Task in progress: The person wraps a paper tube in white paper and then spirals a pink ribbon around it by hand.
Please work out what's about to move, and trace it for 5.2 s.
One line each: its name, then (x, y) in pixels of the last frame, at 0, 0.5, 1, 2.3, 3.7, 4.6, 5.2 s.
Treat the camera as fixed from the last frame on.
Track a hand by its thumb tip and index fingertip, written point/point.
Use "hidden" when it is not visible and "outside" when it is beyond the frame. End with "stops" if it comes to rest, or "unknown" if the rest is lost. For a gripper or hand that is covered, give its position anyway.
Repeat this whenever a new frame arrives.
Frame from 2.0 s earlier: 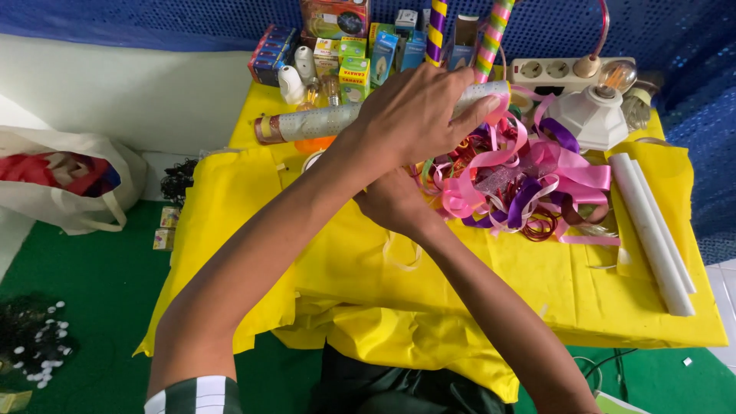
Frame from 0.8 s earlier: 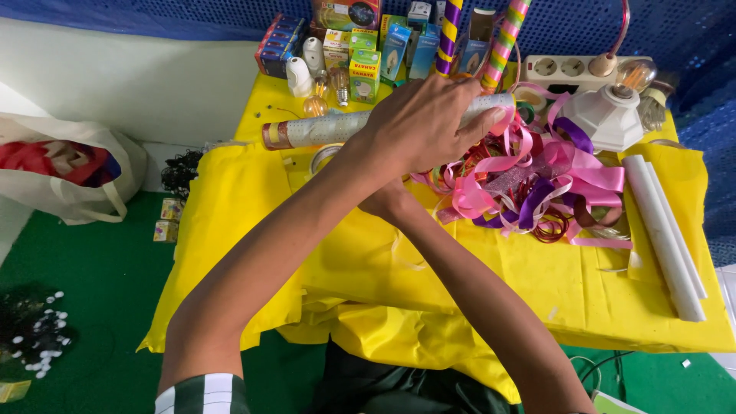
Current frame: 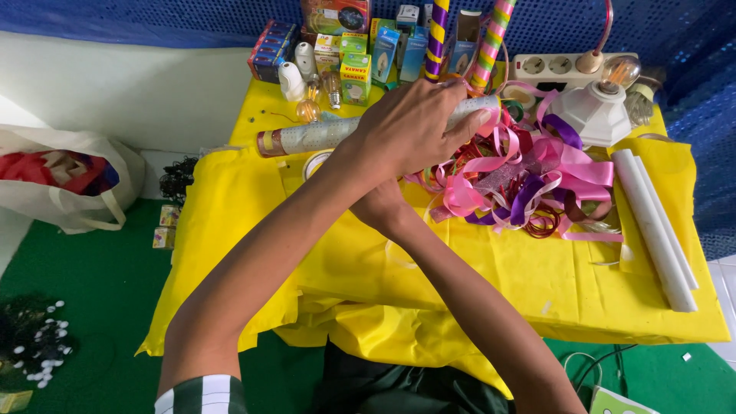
white paper-wrapped tube: (370, 129) (365, 156) (386, 193) (393, 194) (415, 197) (423, 207) (422, 200)
pink satin ribbon: (504, 138) (504, 173) (537, 207) (526, 219) (546, 199) (544, 214) (537, 189)
left hand: (486, 116)/(457, 109) (485, 157)/(453, 154) (514, 207)/(479, 187) (518, 208)/(476, 190) (543, 222)/(508, 189) (543, 216)/(528, 181) (539, 204)/(529, 173)
right hand: (343, 204)/(347, 193) (470, 251)/(462, 238) (543, 198)/(541, 199) (530, 197)/(528, 197) (539, 195)/(533, 213) (547, 201)/(532, 207) (541, 177)/(533, 206)

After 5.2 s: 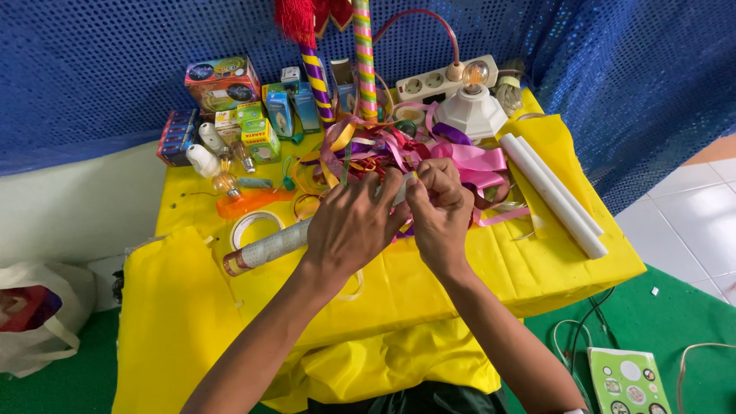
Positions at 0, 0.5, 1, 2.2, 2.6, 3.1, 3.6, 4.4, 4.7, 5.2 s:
pink satin ribbon: (409, 190) (412, 202) (413, 199) (412, 200) (413, 202) (412, 200) (412, 199) (406, 209) stops
right hand: (409, 179)/(414, 205) (408, 190)/(402, 201) (409, 191)/(412, 205) (411, 195)/(411, 204) (410, 196)/(409, 204) stops

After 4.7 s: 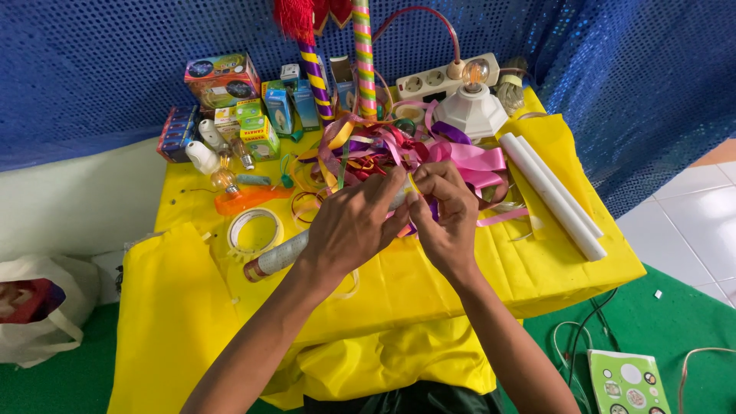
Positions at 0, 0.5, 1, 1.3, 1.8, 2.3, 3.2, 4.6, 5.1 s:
white paper-wrapped tube: (329, 228) (329, 229) (327, 230) (329, 230) (331, 231) (330, 232) (331, 232) (347, 278) (352, 289)
pink satin ribbon: (411, 205) (412, 207) (414, 208) (415, 207) (414, 204) (415, 204) (415, 203) (410, 227) (402, 231)
left hand: (414, 206)/(409, 173) (415, 208)/(409, 174) (413, 207)/(408, 173) (415, 206)/(410, 172) (412, 206)/(413, 172) (414, 207)/(412, 170) (419, 211)/(413, 172) (397, 227)/(406, 222) (376, 230)/(402, 235)
right hand: (409, 197)/(408, 201) (410, 197)/(409, 203) (411, 198)/(411, 204) (410, 198)/(411, 204) (410, 197)/(413, 204) (410, 198)/(412, 204) (409, 194)/(413, 205) (404, 236)/(420, 232) (402, 234)/(415, 233)

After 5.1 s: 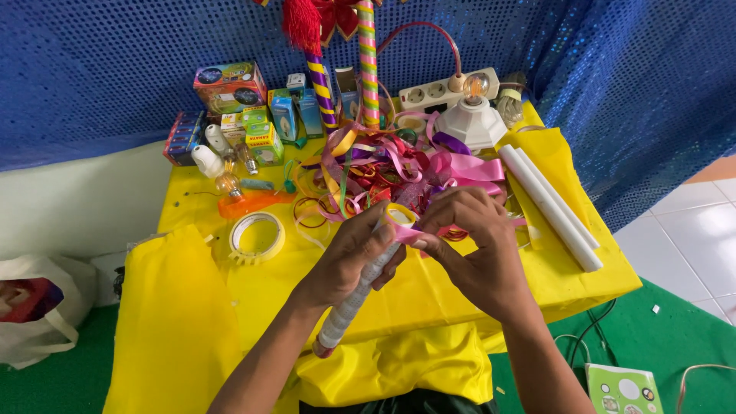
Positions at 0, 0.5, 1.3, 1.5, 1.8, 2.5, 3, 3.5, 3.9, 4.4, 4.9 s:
white paper-wrapped tube: (359, 290) (357, 292) (355, 285) (376, 259) (359, 262) (355, 290) (356, 290) (357, 288) (359, 286) (357, 282) (351, 281)
pink satin ribbon: (408, 235) (402, 241) (392, 246) (390, 240) (375, 246) (368, 261) (360, 258) (365, 251) (370, 248) (369, 243) (369, 241)
left hand: (384, 232)/(408, 238) (381, 242)/(413, 242) (377, 233)/(403, 244) (372, 238)/(382, 221) (383, 257)/(357, 227) (354, 270)/(368, 240) (357, 280)/(357, 241) (373, 270)/(364, 239) (358, 261)/(363, 231) (377, 260)/(374, 235) (349, 254)/(357, 221)
right hand: (409, 237)/(421, 237) (406, 243)/(419, 240) (399, 247)/(396, 219) (397, 243)/(398, 218) (381, 249)/(389, 230) (371, 265)/(381, 257) (362, 260)/(383, 257) (372, 258)/(383, 261) (373, 253)/(386, 265) (368, 249)/(386, 258) (381, 250)/(393, 263)

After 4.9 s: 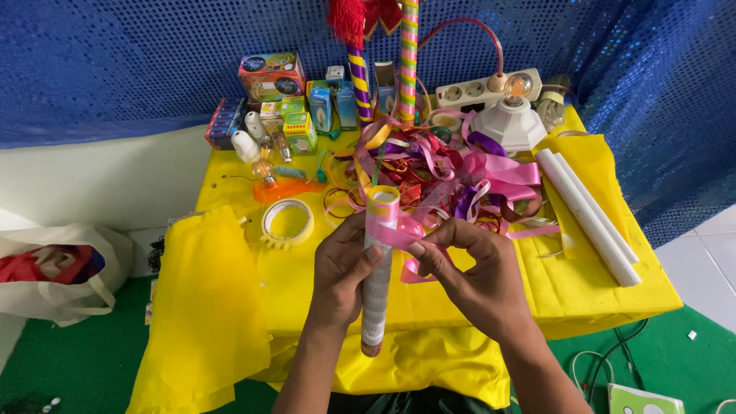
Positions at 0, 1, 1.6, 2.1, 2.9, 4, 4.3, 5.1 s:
white paper-wrapped tube: (377, 276) (379, 275) (379, 271) (382, 279) (387, 285) stops
left hand: (378, 250)/(387, 217) (382, 248)/(385, 212) (373, 239)/(374, 211) (371, 249)/(379, 217) (371, 257)/(387, 226) (381, 260)/(391, 239) (377, 260)/(395, 242) (380, 262)/(394, 233)
right hand: (411, 248)/(421, 262) (407, 245)/(413, 253) (407, 244)/(411, 254) (412, 234)/(413, 243) (404, 235)/(408, 245) (407, 248)/(410, 258) stops

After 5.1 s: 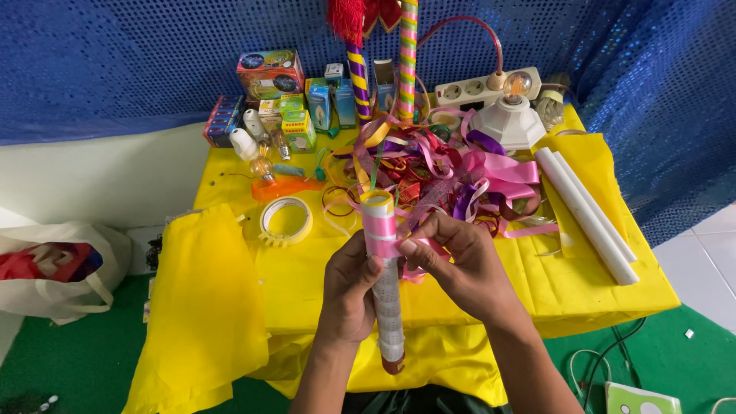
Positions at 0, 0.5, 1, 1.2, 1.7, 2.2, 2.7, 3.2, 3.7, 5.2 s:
white paper-wrapped tube: (385, 287) (387, 275) (387, 279) (389, 275) (387, 273) (388, 277) (385, 271) (383, 275) (386, 277) (385, 269)
left hand: (380, 260)/(393, 231) (390, 260)/(387, 237) (384, 261)/(391, 237) (382, 258)/(390, 231) (390, 259)/(391, 238) (380, 259)/(385, 231) (393, 260)/(384, 241) (378, 260)/(384, 235) (371, 256)/(383, 236) (388, 259)/(385, 248)

